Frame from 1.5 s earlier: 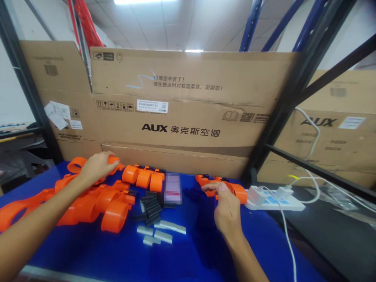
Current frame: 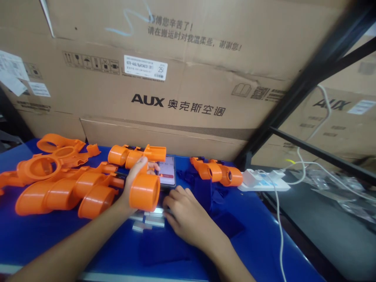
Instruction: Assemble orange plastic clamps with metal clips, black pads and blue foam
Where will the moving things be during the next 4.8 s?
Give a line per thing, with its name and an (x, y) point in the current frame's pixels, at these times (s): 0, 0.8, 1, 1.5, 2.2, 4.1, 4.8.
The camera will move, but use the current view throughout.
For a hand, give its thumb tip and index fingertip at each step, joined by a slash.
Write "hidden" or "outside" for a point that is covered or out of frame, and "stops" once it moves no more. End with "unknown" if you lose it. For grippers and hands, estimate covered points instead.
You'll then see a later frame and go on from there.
orange plastic clamp: (145, 188) (148, 195) (151, 202) (155, 216) (149, 212) hidden (160, 220)
silver metal clip: hidden (175, 185) (183, 176) (192, 171) (188, 174) hidden hidden
black cylindrical pad: hidden hidden hidden hidden hidden (178, 177) (165, 174)
left hand: (148, 156)/(155, 168) (153, 163)/(155, 171) (156, 168)/(157, 174) (163, 175)/(162, 182) (162, 173)/(157, 186) unknown
right hand: (167, 211)/(167, 211) (187, 182)/(183, 184) (192, 182)/(189, 179) (198, 172)/(199, 173) (193, 178)/(193, 184) (180, 183)/(181, 181) (181, 179)/(173, 162)

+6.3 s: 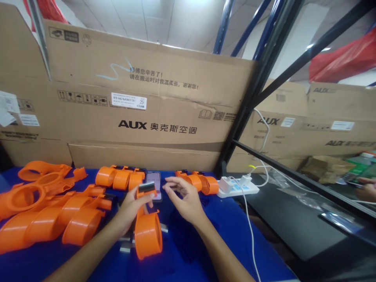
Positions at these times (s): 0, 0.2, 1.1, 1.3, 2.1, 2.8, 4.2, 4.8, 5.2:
orange plastic clamp: (147, 230) (148, 231) (149, 237) (149, 237) (149, 236) (149, 235) (145, 250) (145, 241) (145, 232)
dark blue sheet: (167, 190) (170, 190) (166, 190) (167, 190) (165, 195) (162, 201) (161, 203) (156, 196) (150, 190)
left hand: (154, 194)/(151, 191) (155, 194)/(151, 191) (157, 196)/(155, 193) (157, 196)/(155, 192) (156, 194)/(154, 194) (155, 194)/(152, 194) (160, 209)/(156, 183) (160, 201)/(160, 187) (153, 190)/(155, 185)
right hand: (167, 187)/(165, 178) (168, 187)/(166, 179) (166, 190)/(166, 189) (166, 188)/(164, 183) (168, 185)/(167, 189) (167, 196)/(166, 199) (165, 194)/(158, 185) (160, 195)/(161, 189) (192, 185)/(195, 182)

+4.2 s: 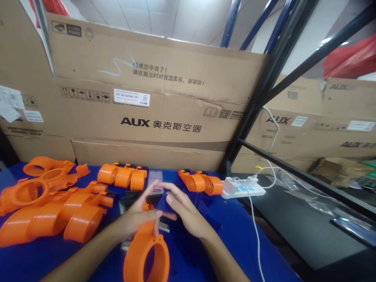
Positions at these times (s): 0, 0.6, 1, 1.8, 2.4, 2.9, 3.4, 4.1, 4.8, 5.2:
orange plastic clamp: (146, 251) (146, 241) (146, 231) (148, 231) (149, 226) (159, 215) (161, 213) (156, 189) (161, 206) (160, 198)
dark blue sheet: (163, 203) (158, 195) (152, 189) (151, 189) (147, 186) (158, 189) (160, 189) (165, 185) (169, 182) (165, 175)
left hand: (162, 209)/(158, 182) (163, 201)/(162, 187) (155, 189)/(157, 184) (153, 189)/(155, 183) (147, 188)/(149, 179) (150, 187)/(147, 177) (150, 190)/(146, 177) (151, 192)/(142, 179) (169, 233)/(162, 187) unknown
right hand: (167, 194)/(160, 184) (162, 195)/(163, 189) (195, 185)/(198, 183) (183, 184)/(183, 181) (163, 193)/(158, 179) (162, 199)/(162, 181) (163, 198)/(163, 179) (161, 209)/(161, 185) (178, 190)/(175, 174) (163, 211)/(165, 180)

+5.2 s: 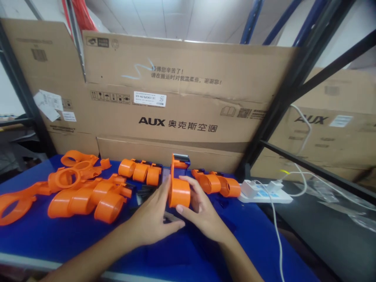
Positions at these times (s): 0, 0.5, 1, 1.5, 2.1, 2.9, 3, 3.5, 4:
orange plastic clamp: (179, 189) (175, 185) (154, 201) (116, 222) (101, 218) (92, 212) (91, 212) (91, 189) (91, 189)
orange plastic clamp: (103, 191) (103, 191) (103, 191) (101, 199) (90, 177) (96, 183) (98, 185) (131, 215) (164, 210)
orange plastic clamp: (83, 200) (83, 201) (84, 202) (85, 204) (74, 181) (78, 186) (80, 188) (109, 214) (117, 216)
orange plastic clamp: (62, 204) hidden hidden hidden (58, 185) (59, 191) (61, 193) (82, 213) (94, 222)
right hand: (179, 204)/(181, 176) (178, 195)/(180, 172) (159, 214)/(160, 185) (117, 233)/(129, 201) (98, 228)/(113, 202) unknown

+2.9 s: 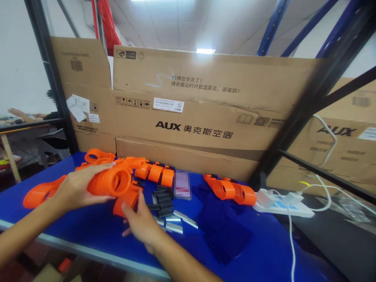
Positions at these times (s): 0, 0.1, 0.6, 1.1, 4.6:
orange plastic clamp: (120, 206) (119, 205) (118, 183) stops
orange plastic clamp: (119, 180) (121, 182) (151, 212) (181, 211) (180, 215)
orange plastic clamp: (106, 182) (108, 183) (136, 209) (139, 212) (149, 200)
orange plastic clamp: (94, 184) (96, 186) (117, 205) (121, 215) (116, 212)
left hand: (108, 191)/(109, 166) (109, 192)/(111, 167) (137, 221)/(150, 198) (141, 234)/(152, 204) (182, 180)/(179, 183)

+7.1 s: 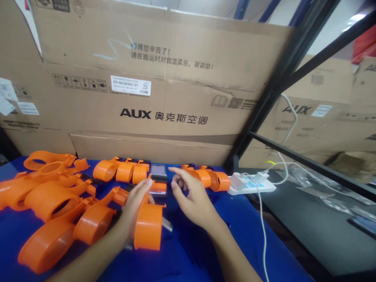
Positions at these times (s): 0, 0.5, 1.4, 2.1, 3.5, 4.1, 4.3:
dark blue sheet: hidden (176, 187) (173, 193) (170, 181) (170, 183) (166, 188) (166, 189)
right hand: (175, 181)/(170, 169) (177, 194)/(178, 189) (179, 195)/(174, 191) (173, 180)/(171, 176) (166, 185)/(174, 183) (164, 193)/(174, 196) (165, 192)/(172, 196)

